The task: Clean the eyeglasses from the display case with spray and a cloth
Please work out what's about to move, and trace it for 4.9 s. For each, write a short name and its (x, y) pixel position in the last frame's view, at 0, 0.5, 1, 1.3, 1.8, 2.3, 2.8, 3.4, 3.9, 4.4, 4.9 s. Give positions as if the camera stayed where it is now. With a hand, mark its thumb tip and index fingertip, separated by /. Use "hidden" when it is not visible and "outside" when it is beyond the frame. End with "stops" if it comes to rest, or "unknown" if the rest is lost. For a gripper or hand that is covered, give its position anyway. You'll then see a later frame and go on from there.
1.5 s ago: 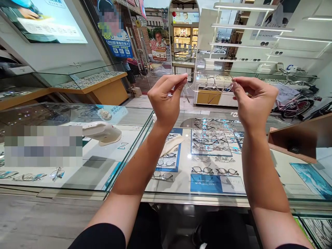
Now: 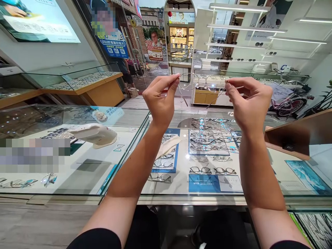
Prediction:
thin metal-framed eyeglasses: (202, 82) (203, 82) (204, 81) (204, 80) (212, 88) (214, 147) (214, 202) (214, 221) (214, 223) (206, 236) (214, 232)
left hand: (179, 80)/(180, 75) (180, 80)/(181, 75) (178, 80)/(180, 73) (179, 81)/(181, 75) (185, 87)/(188, 82) (193, 145)/(195, 140) (194, 195)/(193, 182) (188, 212)/(185, 192) (184, 226)/(181, 200) (193, 234)/(190, 209) (182, 209)/(183, 189)
right hand: (227, 85)/(223, 83) (227, 85)/(224, 84) (230, 81)/(227, 79) (231, 79)/(226, 82) (242, 77)/(235, 83) (246, 141)/(234, 144) (255, 201)/(240, 207) (262, 237)/(242, 239) (263, 243)/(239, 232) (218, 246)/(214, 236) outside/(220, 237)

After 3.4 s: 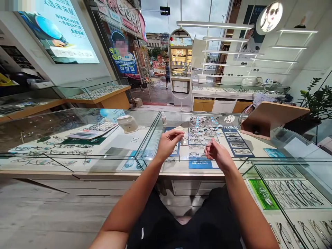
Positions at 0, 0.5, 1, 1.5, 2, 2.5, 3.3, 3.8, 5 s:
thin metal-framed eyeglasses: (196, 140) (196, 140) (193, 148) (197, 147) (194, 147) (193, 147) (201, 137) (211, 131) (220, 131)
left hand: (186, 135)/(184, 134) (184, 137)/(183, 137) (188, 142)/(187, 142) (183, 143)/(184, 138) (185, 141)/(187, 144) (191, 144)/(193, 146) (202, 141)/(201, 143) (204, 131)/(202, 135) (217, 128)/(216, 129)
right hand: (211, 137)/(209, 150) (212, 139)/(209, 149) (197, 149)/(198, 153) (199, 150)/(200, 152) (197, 151)/(198, 153) (195, 149)/(194, 150) (202, 141)/(201, 142) (217, 131)/(215, 132) (219, 134)/(217, 135)

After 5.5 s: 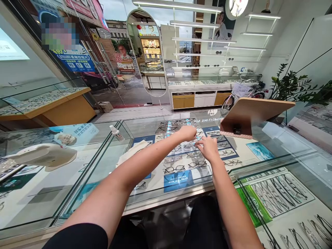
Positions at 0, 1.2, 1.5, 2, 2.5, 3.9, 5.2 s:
black round-framed eyeglasses: hidden hidden (195, 131) (195, 123) (144, 126) (144, 132) (153, 130)
left hand: (194, 137)/(192, 138) (193, 137)/(193, 137) (192, 133)/(193, 133) (190, 124)/(190, 125) (143, 126)/(143, 128) (142, 134)/(144, 135) (147, 136)/(149, 138)
right hand: (196, 144)/(195, 145) (195, 144)/(195, 144) (200, 140)/(201, 143) (207, 135)/(207, 137) (180, 138)/(180, 139) (143, 137)/(149, 138) (154, 132)/(157, 124)

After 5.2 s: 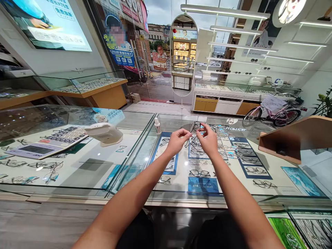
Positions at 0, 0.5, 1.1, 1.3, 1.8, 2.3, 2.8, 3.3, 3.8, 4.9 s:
black round-framed eyeglasses: (196, 129) (197, 129) (195, 128) (180, 124) (181, 124) (192, 129) (200, 125) (202, 123) (196, 123) (201, 121)
small white spray bottle: (158, 125) (158, 125) (158, 125) (158, 125) (158, 125) (158, 125) (156, 123) (161, 120) (174, 131) (184, 139)
left hand: (192, 134)/(190, 136) (194, 135)/(192, 138) (188, 130)/(187, 132) (182, 125)/(180, 127) (182, 125)/(180, 127) (191, 134)/(190, 136) (162, 125)/(153, 116) (168, 121)/(165, 120) (172, 121)/(177, 136) (190, 135)/(185, 147)
right hand: (198, 131)/(199, 124) (200, 133)/(200, 124) (203, 131)/(203, 128) (203, 133)/(204, 130) (196, 133)/(197, 127) (189, 136)/(187, 134) (195, 132)/(192, 131) (197, 130)/(194, 131) (191, 134)/(190, 140) (198, 129)/(194, 134)

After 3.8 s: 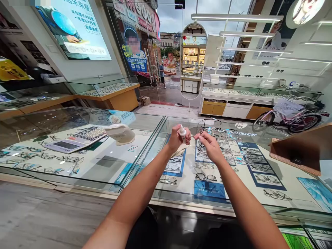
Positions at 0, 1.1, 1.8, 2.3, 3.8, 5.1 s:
small white spray bottle: (183, 133) (193, 141) (183, 130) (166, 125) (167, 128) (167, 128)
beige cleaning cloth: (179, 149) (179, 149) (179, 149) (179, 149) (180, 144) (189, 135)
left hand: (181, 124)/(186, 138) (198, 137)/(192, 149) (185, 124)/(186, 133) (171, 130)/(168, 127) (179, 135)/(179, 136) (188, 127)/(190, 126)
right hand: (199, 136)/(198, 142) (206, 132)/(202, 136) (207, 132)/(202, 135) (206, 132)/(202, 136) (207, 132)/(203, 135) (199, 137)/(196, 141)

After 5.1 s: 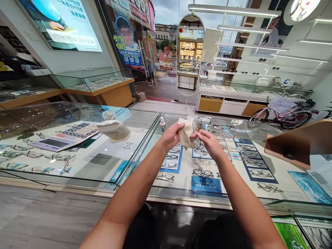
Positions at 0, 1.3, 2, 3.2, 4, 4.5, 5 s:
black round-framed eyeglasses: (200, 124) (194, 129) (194, 133) (193, 134) stops
beige cleaning cloth: (186, 132) (194, 131) (193, 132) (192, 133) stops
left hand: (185, 124)/(187, 123) (193, 129)/(187, 128) (195, 133)/(192, 134) (191, 125)/(192, 132) (196, 131)/(193, 132) (192, 128)/(193, 130) (188, 123)/(192, 131)
right hand: (197, 134)/(193, 138) (192, 137)/(189, 143) stops

